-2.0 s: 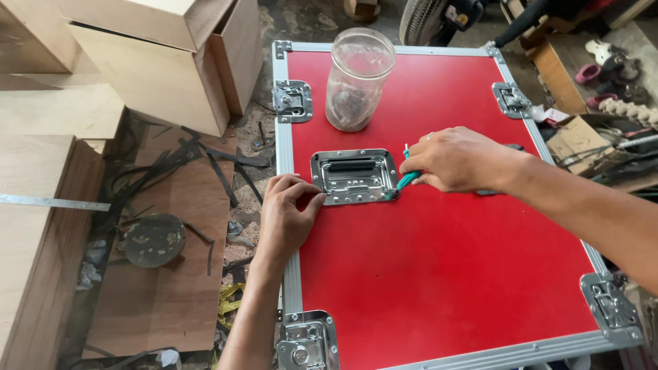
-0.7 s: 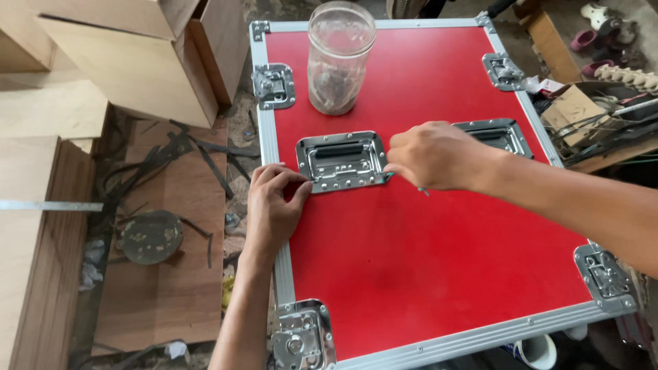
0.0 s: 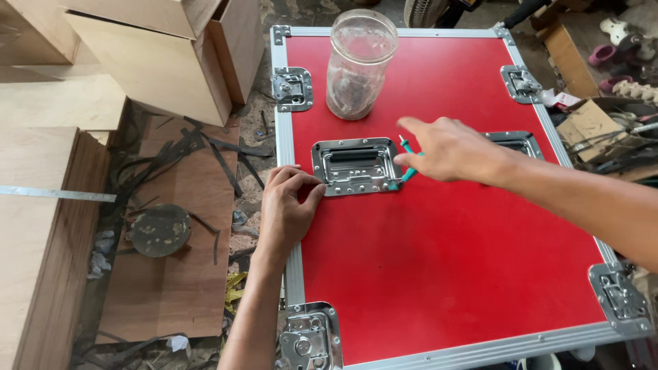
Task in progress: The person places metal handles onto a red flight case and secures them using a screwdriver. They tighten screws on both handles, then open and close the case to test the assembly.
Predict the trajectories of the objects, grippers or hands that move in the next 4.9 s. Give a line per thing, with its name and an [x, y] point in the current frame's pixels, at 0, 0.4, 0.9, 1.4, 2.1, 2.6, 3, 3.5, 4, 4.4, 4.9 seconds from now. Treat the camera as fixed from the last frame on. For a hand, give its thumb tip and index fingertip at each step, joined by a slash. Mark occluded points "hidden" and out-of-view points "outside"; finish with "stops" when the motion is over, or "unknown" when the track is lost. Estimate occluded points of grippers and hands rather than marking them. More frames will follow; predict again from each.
teal Y-shaped screwdriver: [410, 168] [413, 165] [417, 170] [416, 179] [414, 160] [416, 176] [418, 177] [408, 161] [407, 161] [415, 177] [347, 170]
left hand: [326, 194]/[321, 188] [325, 192]/[322, 189] [326, 192]/[322, 187] [326, 191]/[323, 187] [327, 191]/[323, 187] [325, 190]/[323, 188] [329, 196]/[323, 189] [326, 196]/[320, 190] [329, 196]/[322, 189] [329, 199]/[321, 190] [313, 186]/[311, 195]
right hand: [401, 168]/[401, 134] [413, 177]/[441, 176] [436, 172]/[433, 176] [426, 190]/[429, 175] [426, 186]/[417, 151] [406, 171]/[435, 191] [436, 188]/[424, 176] [394, 152]/[422, 169] [416, 183]/[416, 152] [405, 176]/[435, 205] [355, 188]/[360, 175]

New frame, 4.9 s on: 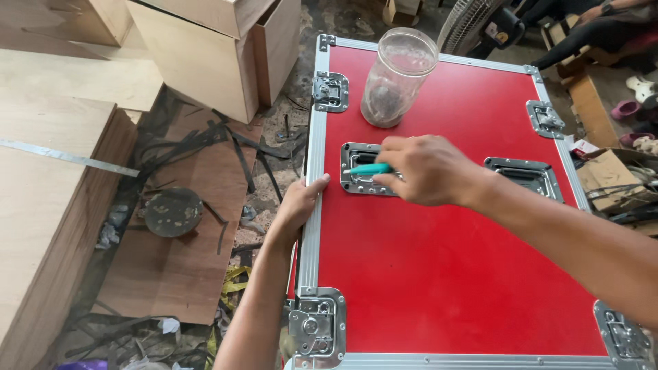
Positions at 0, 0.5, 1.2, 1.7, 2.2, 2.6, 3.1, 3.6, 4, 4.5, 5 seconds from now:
teal Y-shaped screwdriver: [376, 169] [360, 174] [354, 167] [349, 175] [358, 179] [351, 167] [353, 163] [358, 169] [358, 178] [353, 171] [348, 164]
right hand: [382, 186]/[387, 176] [376, 180]/[378, 176] [345, 183]/[353, 165] [361, 181]/[350, 177] [371, 182]/[356, 177] [341, 167]/[363, 176] [359, 183]/[351, 157] [349, 185]/[352, 161] [378, 192]/[362, 175] [330, 178]/[354, 172] [340, 192]/[339, 163]

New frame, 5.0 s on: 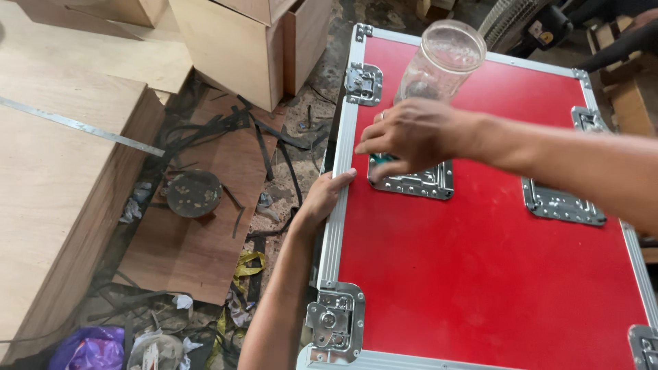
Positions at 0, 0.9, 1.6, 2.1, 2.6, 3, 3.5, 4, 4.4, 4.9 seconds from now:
teal Y-shaped screwdriver: [380, 158] [390, 142] [395, 130] [383, 133] [385, 131] [389, 121] [372, 122] [385, 116] [390, 114] [388, 126]
left hand: [364, 172]/[360, 184] [364, 173]/[363, 182] [353, 152]/[363, 161] [353, 162]/[368, 168] [357, 159]/[371, 165] [353, 167]/[366, 172] [351, 167]/[365, 172] [351, 165]/[366, 172] [352, 169]/[368, 175] [352, 170]/[367, 174]
right hand: [370, 187]/[370, 157] [385, 158]/[410, 174] [401, 143]/[398, 134] [392, 139]/[394, 132] [388, 141]/[398, 128] [401, 129]/[395, 121] [364, 129]/[382, 124] [378, 133]/[391, 119] [394, 129]/[415, 122] [390, 137]/[387, 113]

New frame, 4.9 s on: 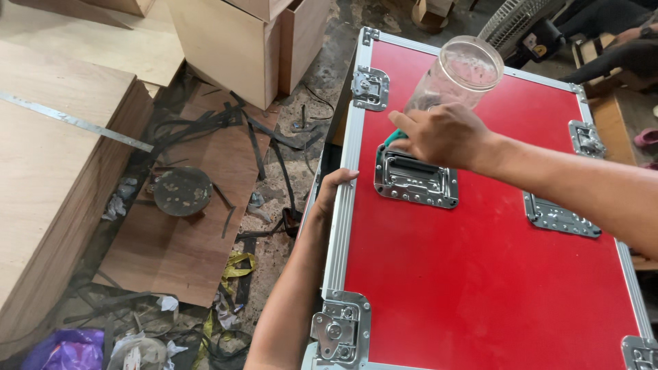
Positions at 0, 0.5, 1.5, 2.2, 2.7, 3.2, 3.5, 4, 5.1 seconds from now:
right hand: [399, 146]/[396, 121] [407, 140]/[409, 127] [393, 120]/[416, 114] [396, 136]/[396, 126] [388, 134]/[389, 127] [403, 160]/[405, 132] [366, 129]/[396, 132] [396, 116]/[405, 132] [388, 170]/[412, 174]

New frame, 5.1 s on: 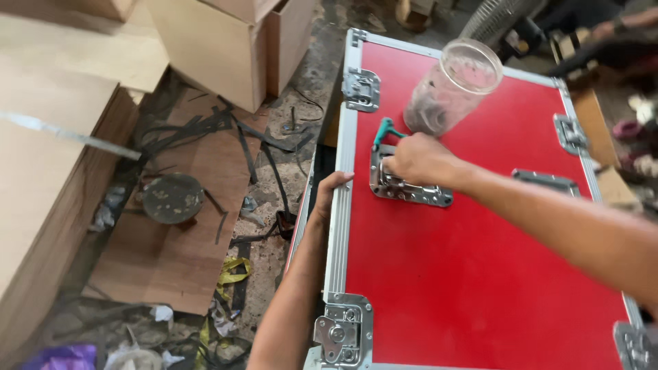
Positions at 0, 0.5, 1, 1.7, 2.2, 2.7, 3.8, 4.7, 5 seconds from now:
teal Y-shaped screwdriver: [386, 126] [373, 139] [557, 158] [523, 166] [516, 163] [533, 157] [525, 160] [529, 160] [520, 168]
red flight case lid with metal handles: [478, 200] [476, 203] [484, 207] [458, 203] [468, 204] [481, 203] stops
left hand: [353, 180]/[367, 180] [346, 184]/[353, 188] [360, 185]/[354, 189] [344, 182]/[335, 194] [357, 181]/[353, 198] [372, 178]/[368, 196] [371, 176]/[366, 197] [364, 178]/[362, 197] [364, 179]/[361, 196]
right hand: [383, 172]/[406, 175] [383, 141]/[379, 141] [556, 171]/[555, 155] [536, 178]/[528, 168] [536, 163]/[517, 172] [536, 172]/[529, 128] [559, 179]/[534, 161] [542, 185]/[543, 152] [521, 158]/[542, 178]

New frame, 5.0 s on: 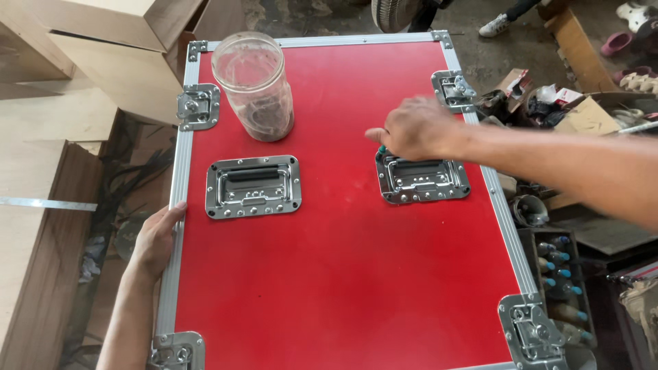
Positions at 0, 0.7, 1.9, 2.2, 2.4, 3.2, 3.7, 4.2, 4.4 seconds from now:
teal Y-shaped screwdriver: [382, 147] [389, 145] [384, 135] [389, 117] [441, 111] [468, 134] [470, 138] [467, 132] [471, 136]
right hand: [367, 139]/[405, 154] [402, 171]/[396, 134] [378, 148]/[405, 154] [386, 130]/[403, 134] [439, 131]/[455, 128] [467, 147]/[462, 137] [467, 126]/[463, 132] [448, 134]/[494, 145] [452, 116]/[490, 140]

